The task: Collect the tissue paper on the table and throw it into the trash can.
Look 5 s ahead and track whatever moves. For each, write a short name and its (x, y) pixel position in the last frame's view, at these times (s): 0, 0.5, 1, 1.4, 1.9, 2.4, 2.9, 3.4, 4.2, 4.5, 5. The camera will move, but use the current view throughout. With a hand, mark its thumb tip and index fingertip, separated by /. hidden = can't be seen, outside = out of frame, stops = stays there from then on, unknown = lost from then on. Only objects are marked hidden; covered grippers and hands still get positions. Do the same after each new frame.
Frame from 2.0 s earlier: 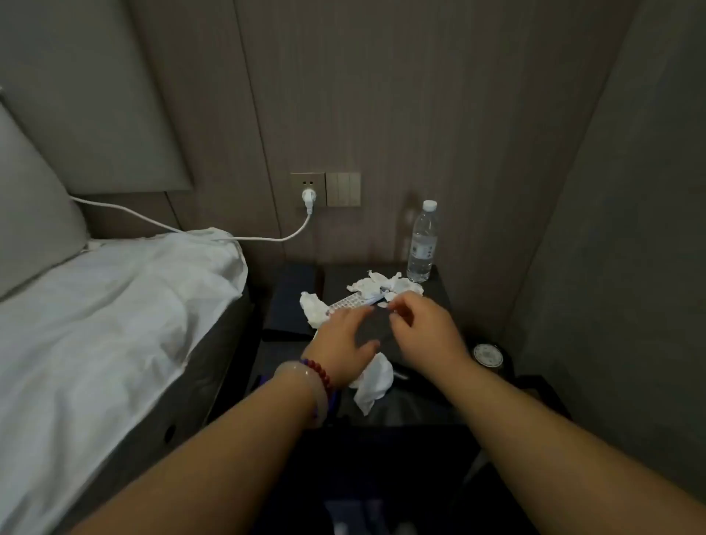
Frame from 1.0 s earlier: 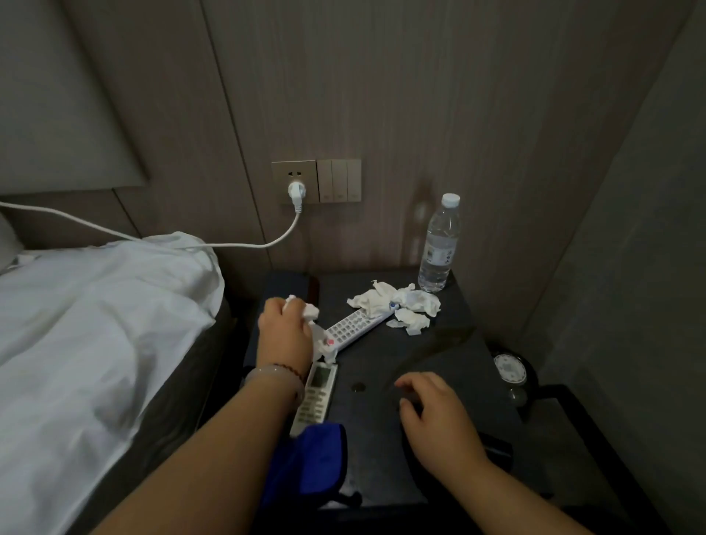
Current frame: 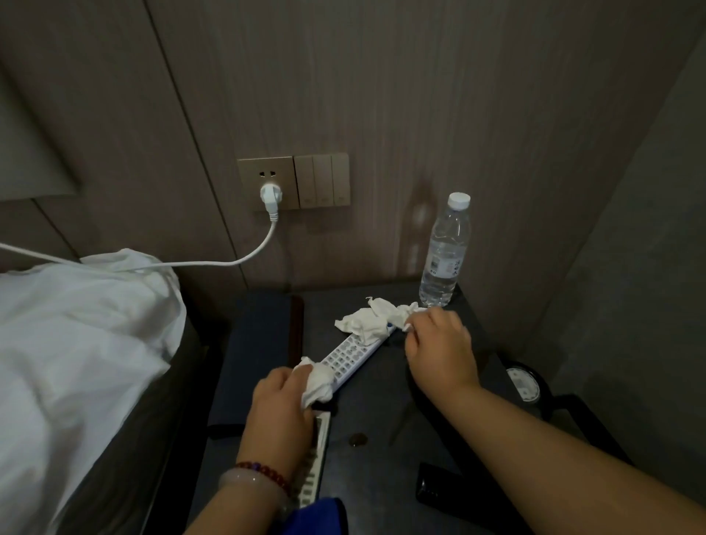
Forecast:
crumpled white tissue: (317, 382) (341, 332) (380, 309) (377, 312) hidden hidden hidden hidden hidden hidden hidden
bunch of crumpled white tissues: (381, 318) (382, 318) (404, 314) (407, 312) (428, 284) outside outside outside outside hidden hidden
left hand: (309, 391)/(311, 353) (323, 351)/(334, 313) (381, 321)/(376, 302) (370, 327)/(374, 301) (437, 292)/(453, 278) outside outside outside outside outside (515, 497)/(528, 469)
right hand: (414, 336)/(412, 334) (398, 331)/(394, 333) (431, 311)/(419, 305) (436, 311)/(421, 291) (442, 288)/(437, 267) outside outside outside outside outside (509, 469)/(502, 470)

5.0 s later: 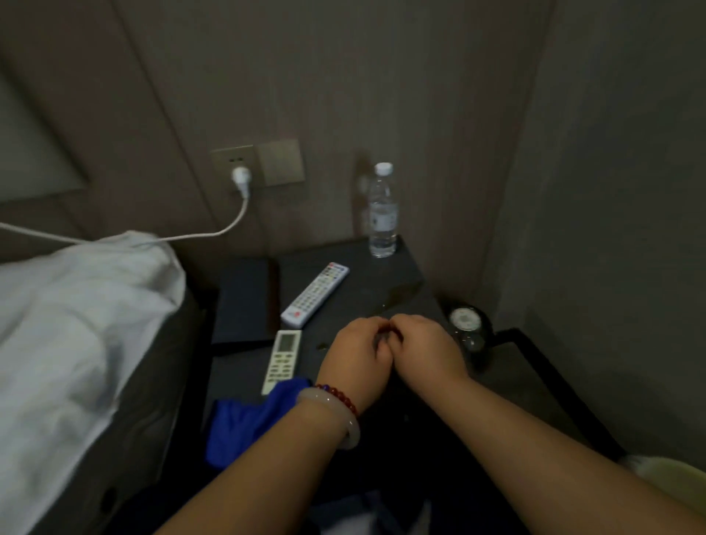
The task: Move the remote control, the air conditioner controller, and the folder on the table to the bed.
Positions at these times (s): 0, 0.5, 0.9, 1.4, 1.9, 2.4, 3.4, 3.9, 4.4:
white air conditioner controller: (281, 362) (281, 362) (281, 347) (296, 297) (282, 277) (276, 287) outside outside outside
black remote control: (384, 374) (384, 374) (385, 368) (382, 365) (375, 330) (319, 301) (26, 351) outside (10, 343)
left hand: (388, 337)/(399, 324) (285, 368)/(271, 339) (285, 367)/(266, 334) (297, 319)/(281, 290) (295, 294)/(262, 264) (288, 303)/(258, 274) outside outside (47, 338)/(43, 317)
right hand: (392, 330)/(391, 335) (388, 340)/(388, 336) (365, 381)/(373, 352) (373, 377)/(378, 354) (380, 310)/(362, 324) (308, 304)/(306, 284) (18, 365)/(34, 319) outside/(7, 335) (56, 333)/(60, 319)

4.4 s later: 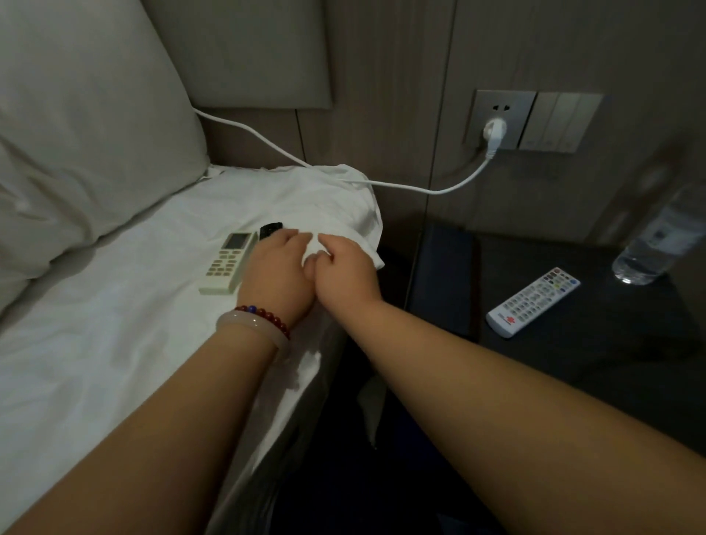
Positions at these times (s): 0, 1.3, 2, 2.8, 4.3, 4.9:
white remote with colored buttons: (533, 301) (524, 286) (491, 279) (335, 222) (296, 238) (298, 237)
dark navy folder: (445, 278) (445, 278) (451, 263) (230, 218) (160, 299) (160, 299)
left hand: (309, 255)/(305, 231) (530, 324)/(513, 272) (471, 302)/(427, 294) (222, 233)/(199, 219) (241, 268)/(231, 247) (436, 315)/(455, 288)
right hand: (319, 254)/(318, 239) (517, 300)/(518, 290) (502, 282)/(496, 267) (320, 242)/(346, 215) (289, 267)/(299, 251) (451, 299)/(435, 292)

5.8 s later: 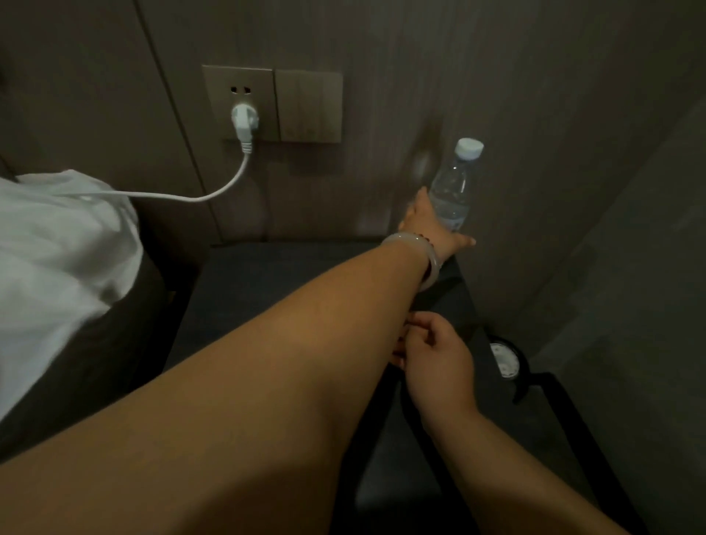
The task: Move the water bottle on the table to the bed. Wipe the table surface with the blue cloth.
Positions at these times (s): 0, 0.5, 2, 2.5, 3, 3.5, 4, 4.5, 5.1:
clear plastic water bottle: (452, 193) (394, 246) outside outside outside outside stops
blue cloth with black trim: (243, 501) (243, 501) (243, 501) (243, 501) (243, 501) (243, 501) (243, 501) (281, 489) (305, 378)
left hand: (482, 242)/(434, 188) (418, 266)/(397, 239) outside outside outside outside (67, 315)/(88, 299) (257, 491)/(240, 476) (217, 427)/(209, 417)
right hand: (413, 330)/(402, 318) (399, 310)/(431, 278) outside outside outside outside (74, 368)/(64, 354) (278, 429)/(276, 414) (332, 379)/(345, 375)

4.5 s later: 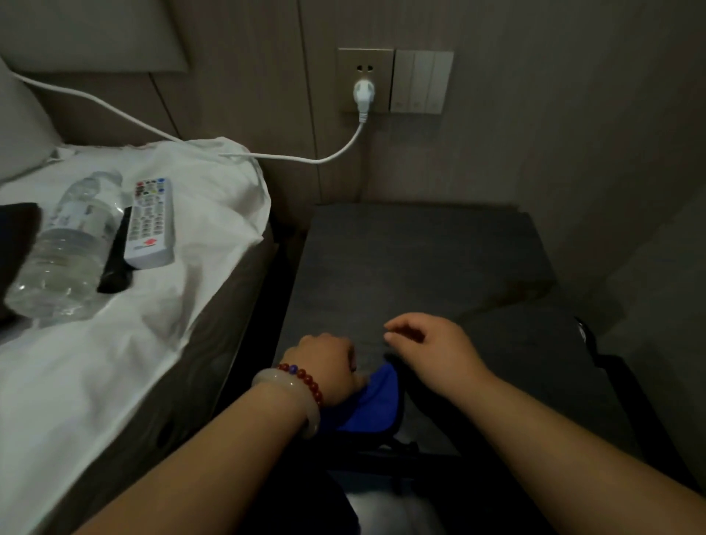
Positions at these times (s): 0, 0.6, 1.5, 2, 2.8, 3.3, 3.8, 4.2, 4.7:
blue cloth with black trim: (366, 403) (391, 314) (424, 320) (424, 377) (433, 373) (405, 371) (416, 376) (412, 377) (412, 368)
left hand: (370, 378)/(354, 370) (347, 324)/(340, 318) (368, 297)/(370, 296) (380, 359)/(379, 321) (480, 422)/(456, 362) (374, 339)/(379, 313) (413, 379)/(422, 346) (406, 388)/(431, 340) (402, 357)/(391, 347)
right hand: (387, 336)/(383, 327) (438, 296)/(447, 295) (503, 305)/(513, 302) (505, 376)/(512, 334) (511, 378)/(531, 356) (455, 345)/(460, 327) (467, 361)/(449, 361) (435, 412)/(442, 404) (474, 376)/(461, 376)

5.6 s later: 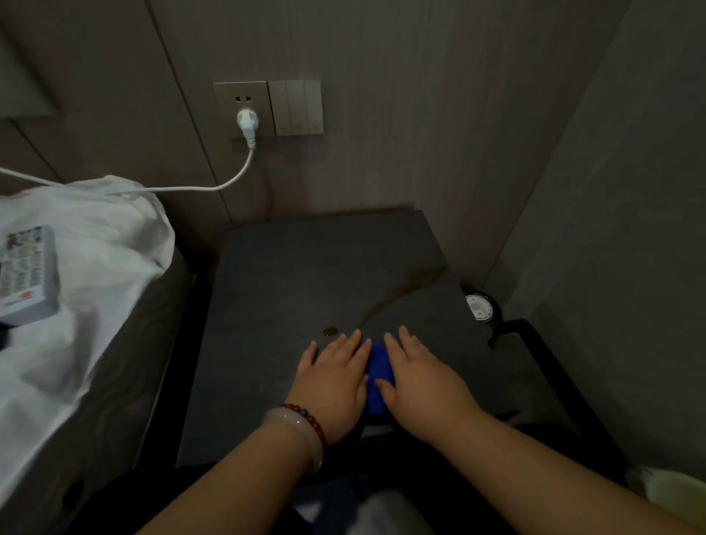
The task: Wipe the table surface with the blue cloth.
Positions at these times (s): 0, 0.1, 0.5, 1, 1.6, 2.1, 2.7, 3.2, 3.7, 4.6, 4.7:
blue cloth with black trim: (377, 373) (380, 372) (429, 307) (396, 250) (396, 222) (270, 249) (240, 256) (276, 231) (339, 227) (288, 262) (270, 270)
left hand: (367, 371)/(370, 332) (354, 350)/(352, 313) (305, 345)/(289, 313) (306, 353)/(292, 329) (306, 355)/(292, 327) (305, 356)/(291, 326) (306, 362)/(292, 333) (308, 360)/(293, 326) (306, 358)/(291, 327) (289, 356)/(282, 341) (288, 356)/(283, 341)
right hand: (376, 376)/(383, 331) (362, 393)/(362, 346) (421, 318)/(442, 292) (387, 258)/(400, 237) (387, 231)/(401, 215) (268, 258)/(271, 236) (236, 266)/(239, 243) (271, 240)/(279, 221) (333, 236)/(347, 221) (285, 275)/(291, 251) (270, 282)/(271, 258)

